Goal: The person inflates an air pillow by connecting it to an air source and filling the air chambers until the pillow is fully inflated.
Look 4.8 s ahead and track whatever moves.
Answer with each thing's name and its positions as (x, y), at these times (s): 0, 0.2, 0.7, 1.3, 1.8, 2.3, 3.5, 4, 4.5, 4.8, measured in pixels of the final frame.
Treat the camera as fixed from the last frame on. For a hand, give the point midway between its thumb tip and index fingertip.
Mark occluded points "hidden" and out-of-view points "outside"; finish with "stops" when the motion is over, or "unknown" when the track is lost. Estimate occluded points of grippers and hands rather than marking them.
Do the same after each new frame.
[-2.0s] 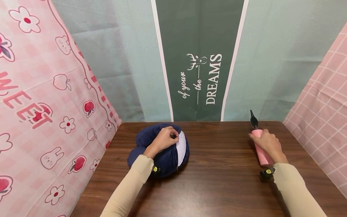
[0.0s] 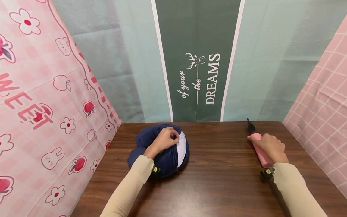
navy blue neck pillow: (167, 156) (168, 156) (175, 156) (181, 156) stops
left hand: (182, 140) (183, 140) (191, 139) (196, 138) (197, 138) (198, 139) (198, 139) (198, 138) stops
right hand: (264, 140) (264, 135) (236, 131) (206, 134) (201, 134) (199, 136) stops

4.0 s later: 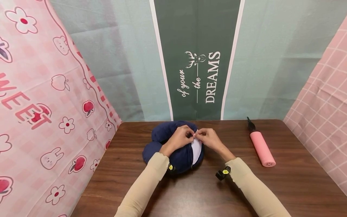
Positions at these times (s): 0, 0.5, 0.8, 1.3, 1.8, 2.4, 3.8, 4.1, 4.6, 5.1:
navy blue neck pillow: (182, 154) (183, 154) (182, 154) (181, 155) (181, 155) (187, 154) (193, 149) (194, 146) (196, 146) (199, 144)
right hand: (199, 137) (199, 137) (198, 138) (197, 141) (198, 139) (204, 134) (207, 134) (204, 134) (209, 138) (213, 140)

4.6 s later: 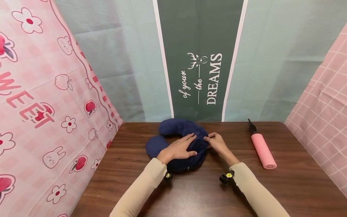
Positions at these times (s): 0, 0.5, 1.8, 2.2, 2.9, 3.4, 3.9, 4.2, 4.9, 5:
right hand: (210, 139) (214, 141) (209, 146) (199, 167) (197, 166) (202, 163) (209, 155) (214, 147) (215, 150) (215, 152)

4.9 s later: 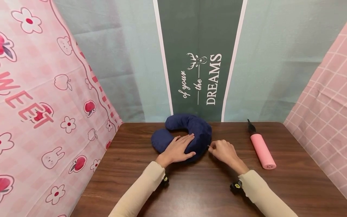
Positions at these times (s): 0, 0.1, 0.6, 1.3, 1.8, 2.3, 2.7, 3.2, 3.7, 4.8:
left hand: (199, 146) (199, 146) (191, 145) (196, 139) unknown
right hand: (214, 151) (214, 152) (206, 162) (201, 161) (205, 160) (217, 154) (219, 153) (214, 160) (210, 163) (222, 154)

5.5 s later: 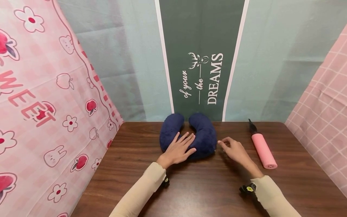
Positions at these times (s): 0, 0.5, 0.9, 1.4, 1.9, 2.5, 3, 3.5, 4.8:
navy blue neck pillow: (198, 147) (198, 146) (197, 146) (196, 145) (196, 144) (197, 142) (201, 140) (203, 134) (204, 117)
right hand: (224, 144) (215, 141) (212, 138) (212, 134) (209, 131) (207, 127) (214, 119) (218, 119) (219, 131)

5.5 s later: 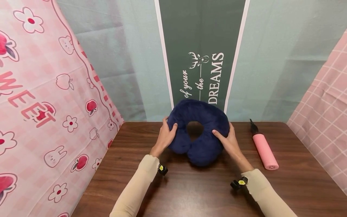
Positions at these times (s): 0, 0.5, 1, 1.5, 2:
navy blue neck pillow: (201, 115) (199, 120) (199, 127) (199, 129) hidden
left hand: (176, 120) (178, 127) (178, 136) (177, 137) unknown

